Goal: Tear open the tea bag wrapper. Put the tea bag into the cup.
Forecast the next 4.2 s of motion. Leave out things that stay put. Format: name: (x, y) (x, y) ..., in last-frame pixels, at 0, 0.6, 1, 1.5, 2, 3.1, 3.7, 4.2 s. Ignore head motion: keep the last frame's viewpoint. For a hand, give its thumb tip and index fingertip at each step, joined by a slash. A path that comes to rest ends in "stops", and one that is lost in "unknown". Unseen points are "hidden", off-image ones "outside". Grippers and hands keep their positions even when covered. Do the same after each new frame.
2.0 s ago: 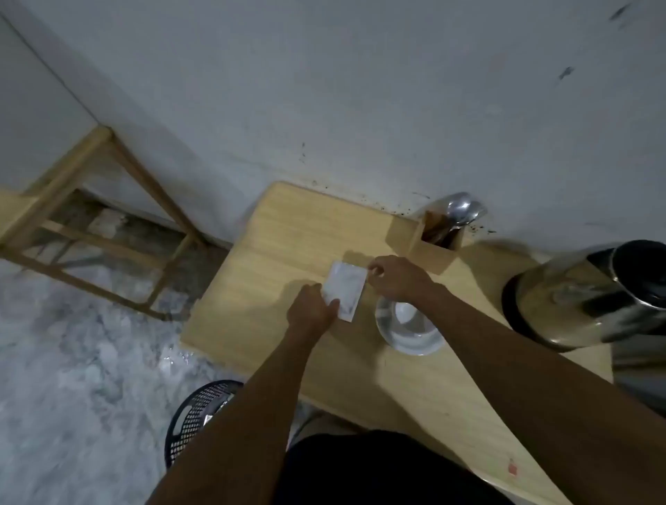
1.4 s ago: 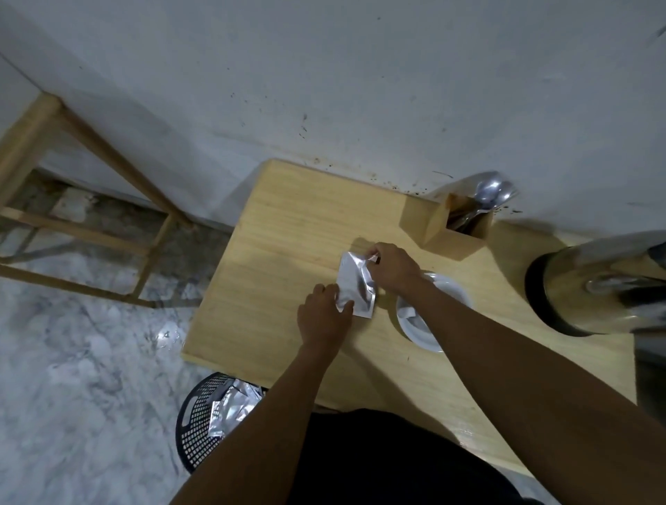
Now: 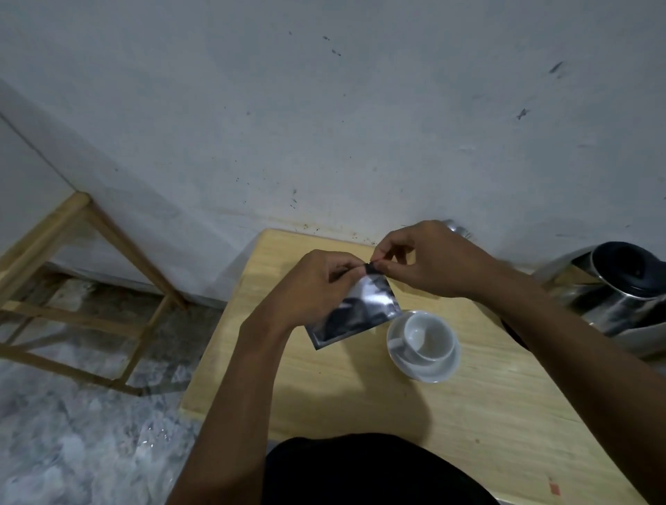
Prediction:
silver foil tea packet: (354, 309) (352, 296) (346, 289) (361, 294) (341, 289) (350, 316) (442, 341) (468, 344)
narrow foil strip: hidden hidden hidden hidden (381, 255) hidden hidden (342, 332)
left hand: (361, 268)/(370, 274) (348, 245)/(358, 259) (338, 229)/(354, 245) (358, 248)/(363, 256) (330, 254)/(337, 256) (338, 287)/(344, 291) (435, 312)/(418, 326) (424, 311)/(422, 328)
right hand: (373, 263)/(371, 262) (358, 248)/(358, 251) (360, 233)/(359, 238) (370, 233)/(369, 233) (407, 255)/(403, 253) (375, 315)/(370, 309) (447, 390)/(473, 343) (494, 372)/(490, 363)

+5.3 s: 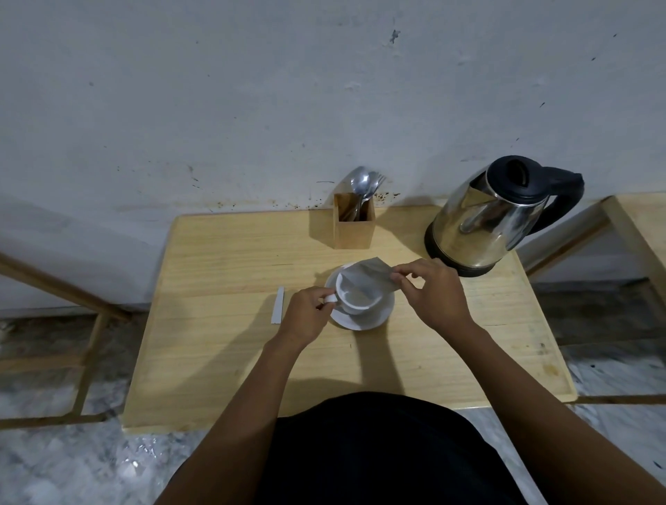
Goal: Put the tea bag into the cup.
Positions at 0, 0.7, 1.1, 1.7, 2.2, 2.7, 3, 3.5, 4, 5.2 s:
silver foil tea packet: (370, 279) (365, 277) (365, 272) (365, 274) (362, 272) (358, 270) (361, 269) (370, 266) (371, 261) (342, 277)
left hand: (331, 300)/(334, 290) (341, 281)/(343, 282) (342, 280)/(342, 280) (342, 279)/(342, 279) (346, 273)/(344, 278) (345, 270)/(340, 270) (348, 268)/(345, 269) (346, 274)/(346, 274) (346, 269)/(345, 266) (336, 270)/(338, 282)
right hand: (395, 277)/(392, 273) (390, 275)/(387, 265) (389, 269)/(390, 264) (389, 272)/(388, 274) (382, 269)/(379, 257) (379, 261)/(377, 258) (382, 262)/(381, 260) (391, 265)/(390, 266) (392, 263)/(391, 264) (373, 291)/(369, 277)

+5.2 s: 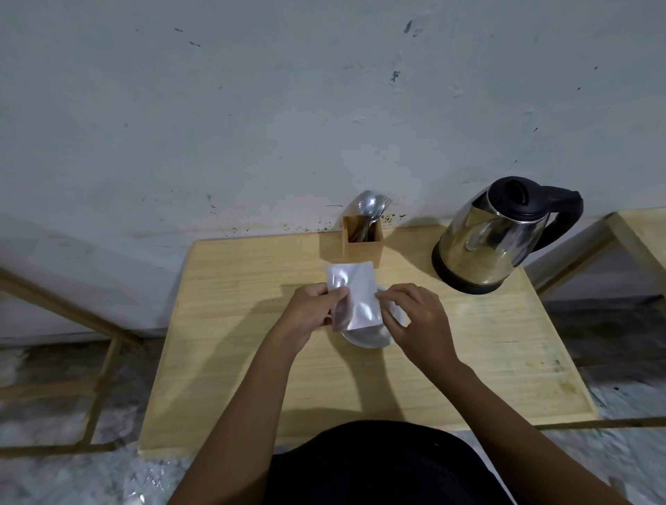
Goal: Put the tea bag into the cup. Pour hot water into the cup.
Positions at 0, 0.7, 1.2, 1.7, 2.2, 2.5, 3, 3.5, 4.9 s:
silver foil tea packet: (353, 295) (303, 325) stops
steel electric kettle with black handle: (492, 234) (492, 234) (492, 234) (492, 234) (492, 234) (492, 234) (492, 234) (495, 235) (468, 280)
left hand: (347, 288)/(349, 300) (296, 324)/(278, 303) (310, 328)/(304, 322) (358, 307)/(353, 308) (351, 308)/(351, 310) (349, 305)/(347, 308) (346, 307)/(353, 320) (349, 304)/(357, 319) (353, 309)/(351, 309)
right hand: (383, 307)/(379, 294) (355, 321)/(379, 290) (355, 320)/(382, 289) (426, 293)/(425, 286) (547, 216)/(553, 202) (545, 189)/(539, 188) (543, 182)/(574, 209) (547, 183)/(573, 214) (418, 244)/(465, 226)

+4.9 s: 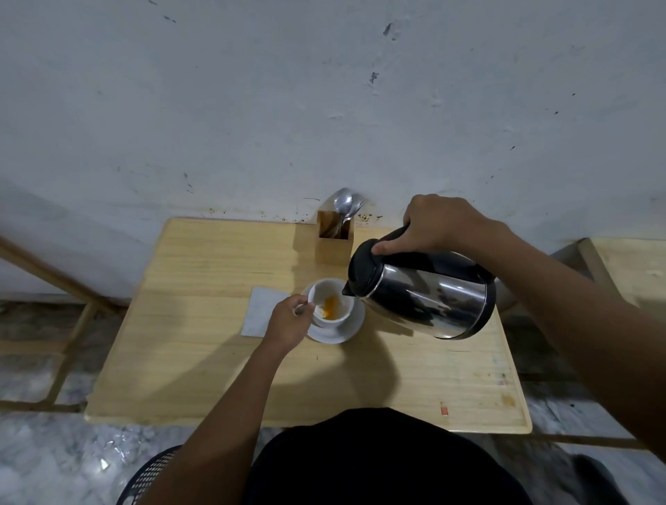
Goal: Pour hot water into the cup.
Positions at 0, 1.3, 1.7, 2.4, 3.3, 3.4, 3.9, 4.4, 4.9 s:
steel electric kettle with black handle: (421, 288) (440, 281) (440, 283) (439, 280) (426, 281) (428, 282) (457, 256) (448, 246) (454, 245)
left hand: (313, 303)/(313, 302) (312, 303)/(312, 303) (312, 303)/(312, 302) (312, 303)/(314, 305) (311, 305)/(315, 305) (312, 305)/(316, 305) (308, 300)/(315, 315) (305, 301)/(313, 318) (306, 298)/(313, 311)
right hand: (373, 249)/(421, 236) (378, 244)/(428, 223) (378, 248)/(426, 225) (377, 245)/(424, 220) (414, 232)/(468, 233) (431, 230)/(482, 242) (524, 208)/(532, 247) (515, 201)/(517, 236) (534, 186)/(541, 225)

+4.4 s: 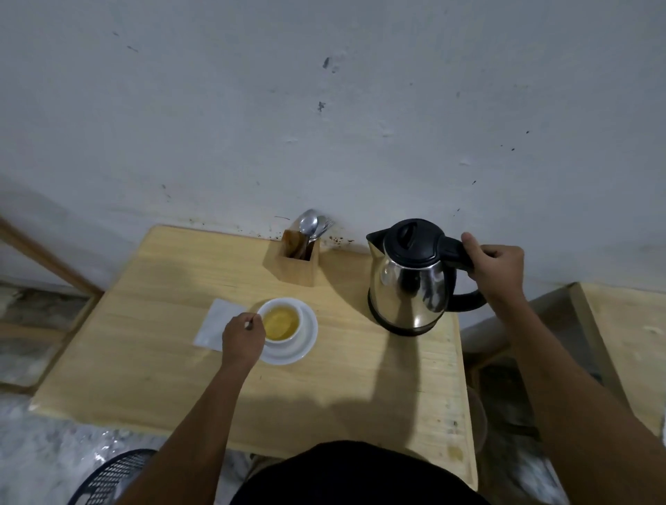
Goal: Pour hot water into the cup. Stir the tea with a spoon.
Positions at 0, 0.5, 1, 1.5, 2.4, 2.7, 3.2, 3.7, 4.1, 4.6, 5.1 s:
metal spoon: hidden hidden hidden hidden (307, 239) (306, 238) (315, 227) (313, 282) (304, 333) (289, 334) (285, 319)
left hand: (254, 318)/(256, 336) (255, 315)/(262, 329) (256, 316)/(262, 329) (256, 316)/(262, 332) (260, 314)/(257, 331) (262, 316)/(264, 324) (262, 315)/(264, 322) (262, 316)/(257, 332) (262, 316)/(259, 329) (262, 315)/(264, 323) (261, 316)/(254, 332)
right hand: (464, 236)/(469, 272) (481, 222)/(492, 263) (480, 233)/(479, 268) (434, 240)/(436, 233) (299, 239)/(305, 250) (298, 234)/(301, 250) (308, 221)/(311, 228) (310, 282)/(307, 280) (308, 337)/(307, 330) (301, 329)/(307, 326) (292, 308)/(300, 305)

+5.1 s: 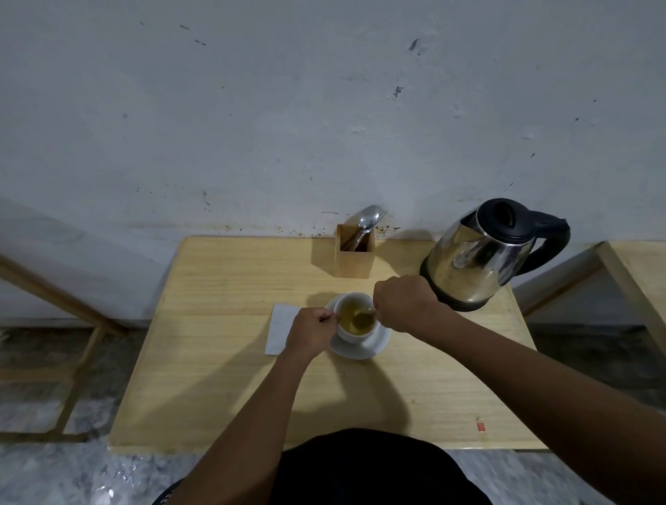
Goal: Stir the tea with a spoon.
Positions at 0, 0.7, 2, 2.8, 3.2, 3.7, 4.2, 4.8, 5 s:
metal spoon: (373, 311) (362, 316) (374, 314) (389, 322) (390, 319) (390, 317) (388, 318) (391, 317) (416, 313)
right hand: (379, 300)/(385, 296) (367, 304)/(376, 298) (383, 308)/(382, 314) (413, 347)/(408, 333) (412, 344)/(407, 332) (411, 346)/(406, 333) (410, 346)/(405, 333) (419, 342)/(408, 337) (443, 339)/(428, 344)

